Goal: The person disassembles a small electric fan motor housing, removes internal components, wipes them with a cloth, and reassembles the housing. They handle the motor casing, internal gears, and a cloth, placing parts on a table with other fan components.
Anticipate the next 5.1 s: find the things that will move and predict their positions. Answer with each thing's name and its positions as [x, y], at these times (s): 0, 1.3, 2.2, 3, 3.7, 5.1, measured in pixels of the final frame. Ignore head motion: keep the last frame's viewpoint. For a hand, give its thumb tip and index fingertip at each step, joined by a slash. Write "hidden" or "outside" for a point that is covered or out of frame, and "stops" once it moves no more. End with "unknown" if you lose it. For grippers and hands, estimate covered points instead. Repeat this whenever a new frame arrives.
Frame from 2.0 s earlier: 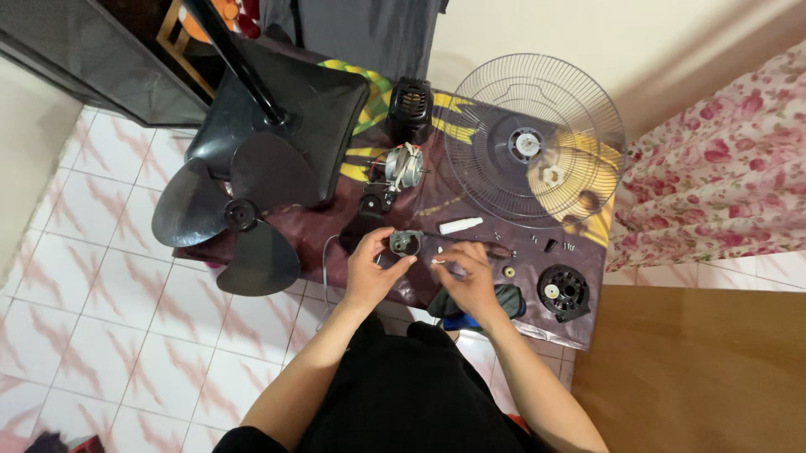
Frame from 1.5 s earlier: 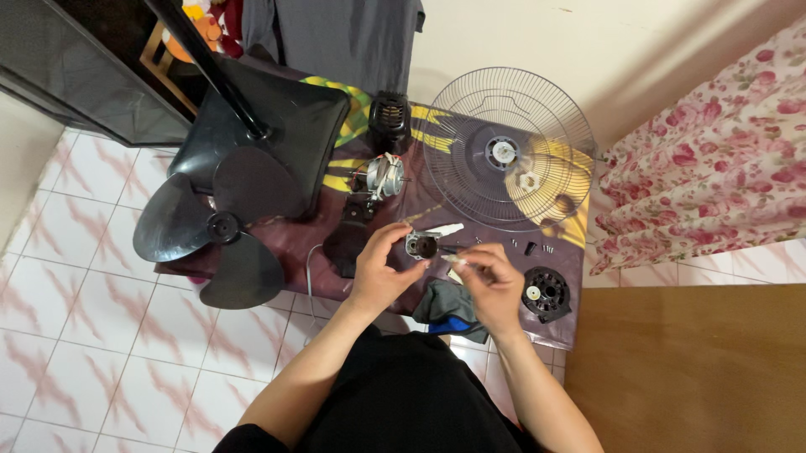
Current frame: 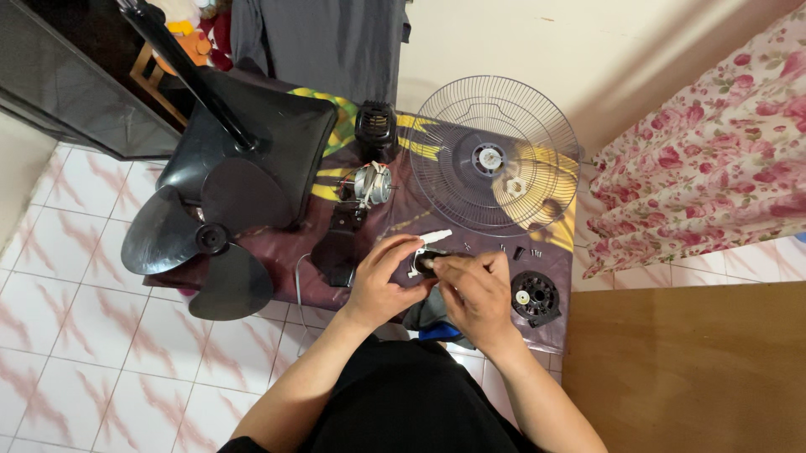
grey gearbox housing: [427, 263] [436, 260] [442, 256] [454, 262] stops
white plastic gear shaft: [429, 263] [442, 261] [484, 260] [493, 271] [484, 268] [460, 270]
left hand: [431, 279]/[419, 241] [438, 274]/[430, 242] [449, 276]/[429, 237] [459, 286]/[440, 242] [460, 284]/[442, 241] [454, 287]/[449, 247]
right hand: [440, 277]/[438, 269] [449, 262]/[452, 258] [514, 260]/[512, 256] [522, 271]/[520, 260] [509, 275]/[512, 270] [470, 279]/[469, 266]

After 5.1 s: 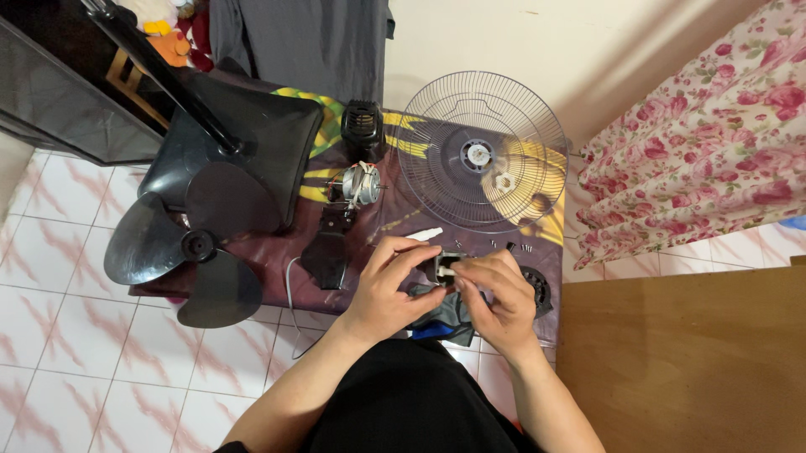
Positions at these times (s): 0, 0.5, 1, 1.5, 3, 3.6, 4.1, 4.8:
grey gearbox housing: [443, 268] [427, 254] [381, 265] [387, 262] [375, 246] stops
white plastic gear shaft: [448, 271] [450, 264] [467, 257] [452, 272] [414, 256] [415, 237] [408, 237] [404, 243]
left hand: [443, 288]/[436, 248] [428, 274]/[414, 238] [389, 274]/[369, 258] [397, 271]/[375, 257] [399, 259]/[397, 260] [398, 244]/[393, 241] [392, 243]/[388, 243] [388, 249]/[385, 248]
right hand: [459, 279]/[457, 267] [472, 269]/[475, 265] [484, 264]/[489, 259] [469, 281]/[470, 276] [438, 243]/[445, 242] [436, 242]/[442, 241] [447, 242]/[447, 242] [437, 244]/[442, 243]

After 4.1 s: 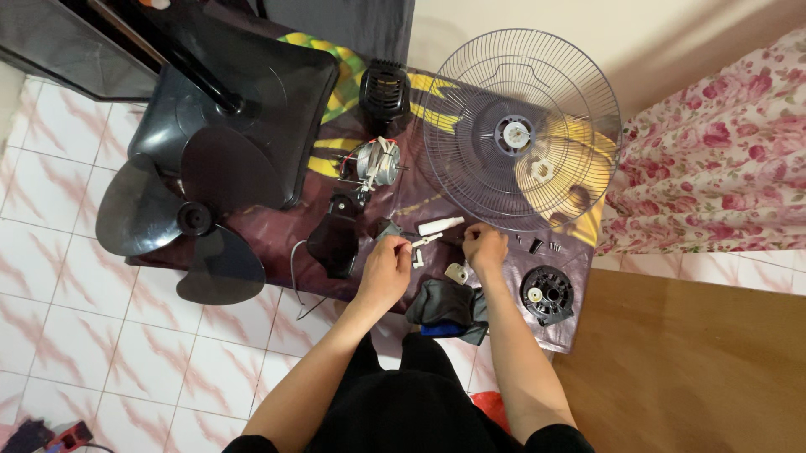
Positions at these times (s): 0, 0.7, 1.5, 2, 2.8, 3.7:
white plastic gear shaft: [427, 240] [422, 246] [418, 246] [439, 264] [458, 270] [467, 269]
left hand: [409, 247]/[404, 245] [404, 252]/[400, 249] [400, 254]/[394, 249] [426, 268]/[421, 262] [449, 262]/[446, 258] [452, 254]/[454, 254]
right hand: [468, 234]/[468, 232] [457, 235]/[462, 234] [453, 240]/[460, 237] [451, 270]/[463, 255] [472, 285]/[475, 278] [486, 285]/[488, 282]

